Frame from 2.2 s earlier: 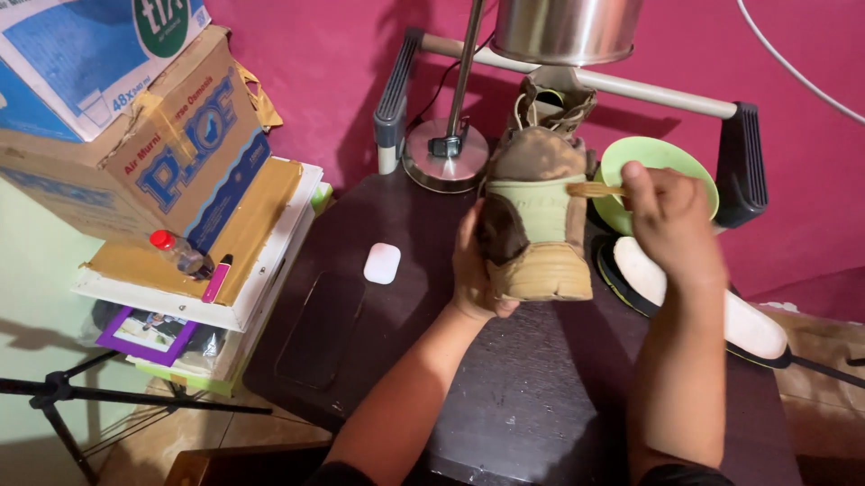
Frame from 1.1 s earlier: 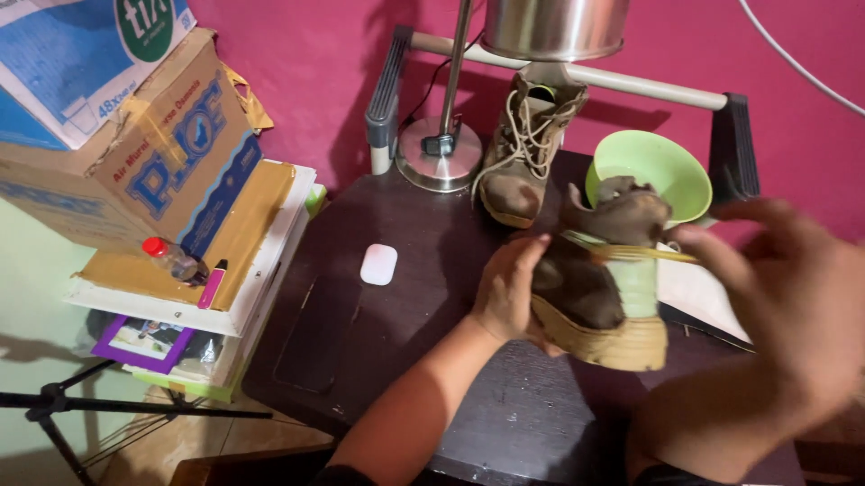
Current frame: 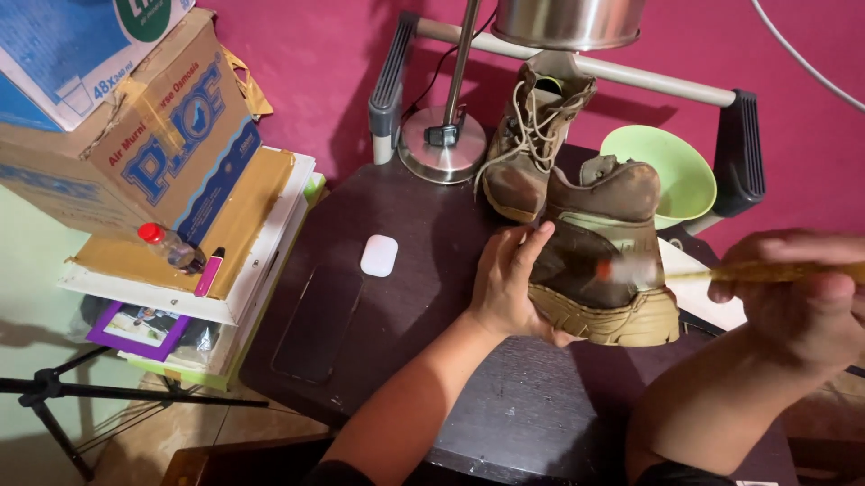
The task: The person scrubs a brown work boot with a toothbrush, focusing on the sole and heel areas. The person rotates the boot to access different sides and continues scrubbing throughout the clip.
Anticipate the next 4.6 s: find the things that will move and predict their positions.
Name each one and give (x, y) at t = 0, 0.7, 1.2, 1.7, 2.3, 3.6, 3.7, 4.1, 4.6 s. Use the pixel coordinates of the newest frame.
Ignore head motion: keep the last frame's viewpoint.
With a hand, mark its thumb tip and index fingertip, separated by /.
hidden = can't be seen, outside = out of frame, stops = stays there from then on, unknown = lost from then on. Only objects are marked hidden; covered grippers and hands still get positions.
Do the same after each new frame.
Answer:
brown work boot: (604, 257) (619, 270) (624, 278) (603, 263) (581, 249) (572, 251) (568, 246) (564, 243) (559, 239)
yellow toothbrush: (737, 273) (721, 261) (750, 263) (732, 233) (704, 207) (681, 209) (680, 189) (679, 194) (684, 185)
left hand: (571, 343)/(545, 229) (576, 355)/(561, 237) (572, 358)/(567, 244) (558, 343)/(546, 226) (548, 332)/(524, 221) (545, 338)/(525, 214) (544, 335)/(522, 213) (541, 330)/(515, 208) (537, 328)/(512, 206)
right hand: (823, 296)/(767, 255) (725, 249)/(739, 246) (764, 227)/(766, 249) (718, 214)/(743, 187) (694, 185)/(709, 172) (690, 175)/(686, 184) (692, 162)/(685, 170) (673, 166)/(682, 181) (675, 157)/(695, 177)

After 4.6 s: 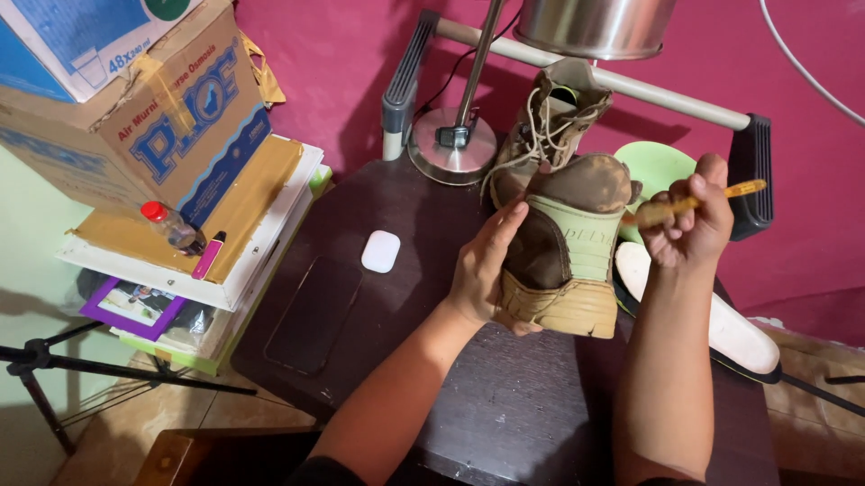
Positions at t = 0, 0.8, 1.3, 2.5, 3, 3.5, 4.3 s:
brown work boot: (564, 247) (575, 259) (600, 281) (582, 243) (572, 233) (580, 238) (587, 251)
yellow toothbrush: (692, 203) (717, 226) (699, 270) (714, 257) (725, 258) (707, 256) (695, 294)
left hand: (535, 334)/(518, 210) (544, 343)/(532, 218) (562, 360)/(555, 235) (553, 333)/(527, 212) (540, 322)/(516, 202) (550, 327)/(525, 206) (551, 338)/(533, 213)
right hand: (686, 174)/(705, 196) (719, 186)/(746, 199) (676, 225)/(704, 248) (744, 232)/(776, 241) (738, 217)/(770, 227) (730, 208)/(765, 232) (722, 244)/(755, 274)

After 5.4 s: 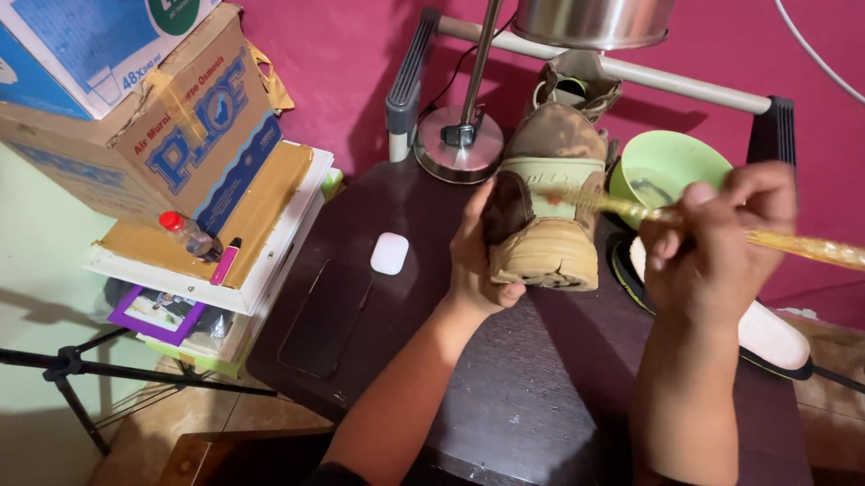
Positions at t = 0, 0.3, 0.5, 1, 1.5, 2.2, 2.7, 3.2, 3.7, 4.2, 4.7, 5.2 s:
brown work boot: (547, 203) (546, 205) (546, 206) (545, 202) (551, 206) (576, 239) (599, 269) (606, 288) (596, 267) (585, 251) (571, 236) (570, 235)
yellow toothbrush: (696, 224) (678, 227) (695, 213) (711, 184) (715, 183) (710, 240) (700, 292) (701, 281) (717, 261) (736, 220) (734, 227) (721, 249)
left hand: (516, 290)/(487, 183) (514, 292)/(488, 184) (515, 293)/(488, 186) (515, 292)/(487, 184) (524, 298)/(494, 188) (541, 325)/(521, 203) (561, 353)/(549, 224) (565, 367)/(560, 236) (558, 350)/(540, 224) (547, 340)/(530, 216) (538, 322)/(516, 208) (536, 322)/(515, 206)
right hand: (681, 200)/(714, 210) (679, 188)/(710, 202) (682, 187)/(712, 193) (701, 155)/(729, 168) (713, 156)/(732, 164) (703, 196)/(741, 213) (675, 235)/(712, 263) (682, 217)/(710, 250) (737, 223)/(785, 244) (739, 198)/(776, 206) (736, 195)/(772, 199) (715, 209)/(753, 215)

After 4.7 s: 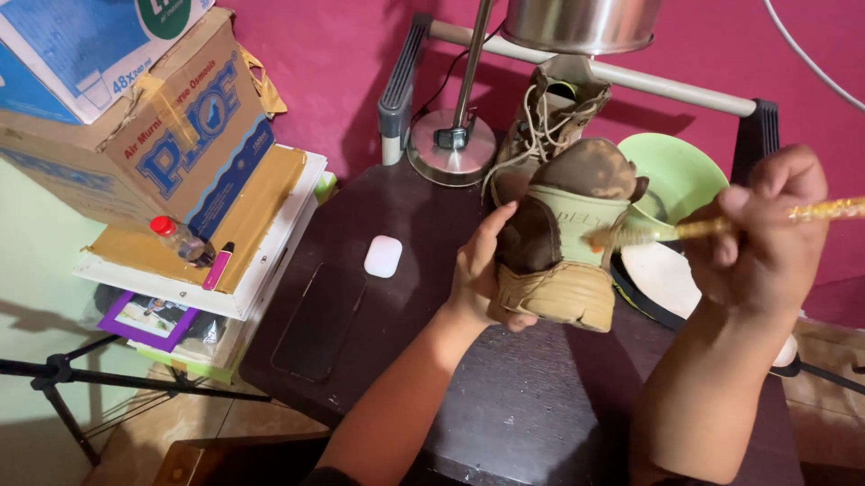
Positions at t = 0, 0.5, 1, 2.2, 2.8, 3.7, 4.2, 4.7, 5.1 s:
yellow toothbrush: (723, 224) (711, 246) (715, 237) (768, 181) (799, 178) (723, 229) (670, 225) (729, 250) (719, 261)
right hand: (725, 193)/(760, 196) (705, 207)/(742, 212) (702, 209)/(740, 220) (760, 158)/(763, 171) outside/(835, 183) (761, 200)/(766, 234) (679, 199)/(695, 222) (795, 213)/(804, 241) (760, 228)/(761, 257)

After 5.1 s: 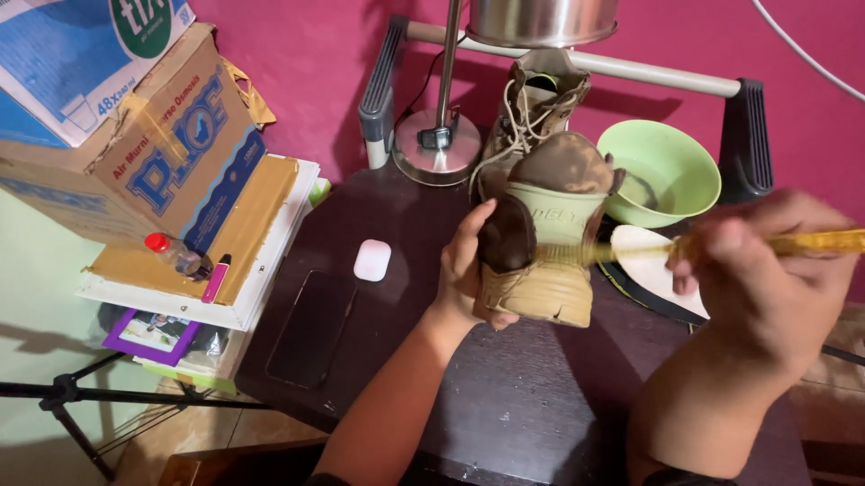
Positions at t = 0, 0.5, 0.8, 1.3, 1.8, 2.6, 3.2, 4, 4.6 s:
brown work boot: (546, 229) (559, 240) (561, 248) (572, 248) (582, 279) (550, 235) (544, 241) (538, 237) (547, 238)
yellow toothbrush: (696, 248) (714, 231) (738, 254) (678, 247) (627, 250) (687, 211) (705, 194) (689, 192) (703, 178)
left hand: (513, 321)/(489, 204) (525, 334)/(501, 212) (530, 336)/(503, 215) (538, 340)/(511, 220) (548, 360)/(532, 235) (514, 328)/(497, 209) (482, 319)/(496, 203) (479, 312)/(491, 202) (489, 320)/(497, 202)
right hand: (733, 214)/(738, 243) (731, 223)/(746, 257) (729, 220)/(745, 246) (666, 223)/(696, 252) (600, 223)/(628, 250) (745, 194)/(727, 218) (732, 174)/(726, 187) (717, 173)/(707, 190) (715, 161)/(715, 186)

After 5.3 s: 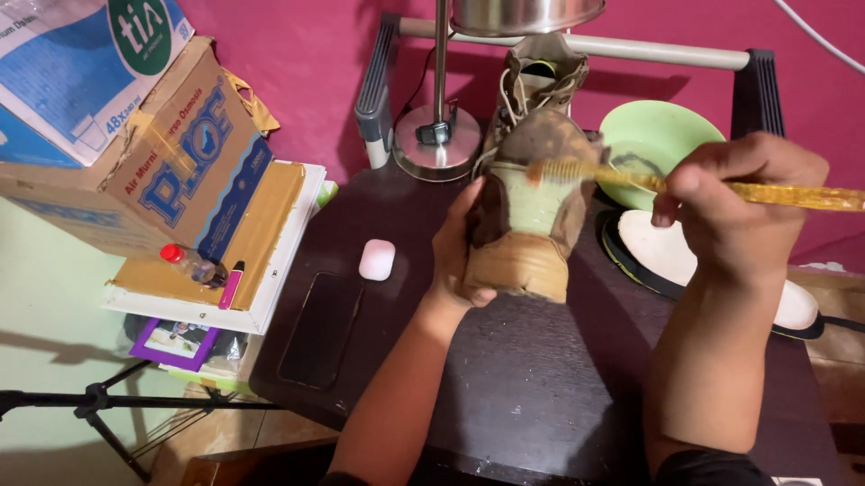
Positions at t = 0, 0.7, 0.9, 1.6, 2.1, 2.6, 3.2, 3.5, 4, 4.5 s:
brown work boot: (527, 209) (517, 203) (516, 201) (543, 227) (542, 233) (542, 227) (554, 249) (561, 257) (528, 220) (526, 219)
yellow toothbrush: (689, 186) (697, 209) (688, 225) (672, 224) (714, 248) (718, 255) (677, 247) (701, 239) (690, 210) (675, 221)
left hand: (483, 295)/(474, 184) (478, 289)/(462, 181) (477, 288)/(461, 180) (497, 316)/(490, 196) (505, 319)/(495, 198) (503, 316)/(493, 196) (512, 332)/(506, 209) (514, 337)/(513, 211) (483, 305)/(479, 192) (480, 303)/(477, 187)
right hand: (668, 189)/(711, 209) (685, 186)/(727, 212) (675, 201)/(710, 227) (678, 228)/(699, 232) (735, 218)/(732, 256) (715, 248)/(717, 263) (682, 238)/(699, 246) (722, 265)/(719, 287) (702, 217)/(710, 219) (688, 204)/(699, 195)

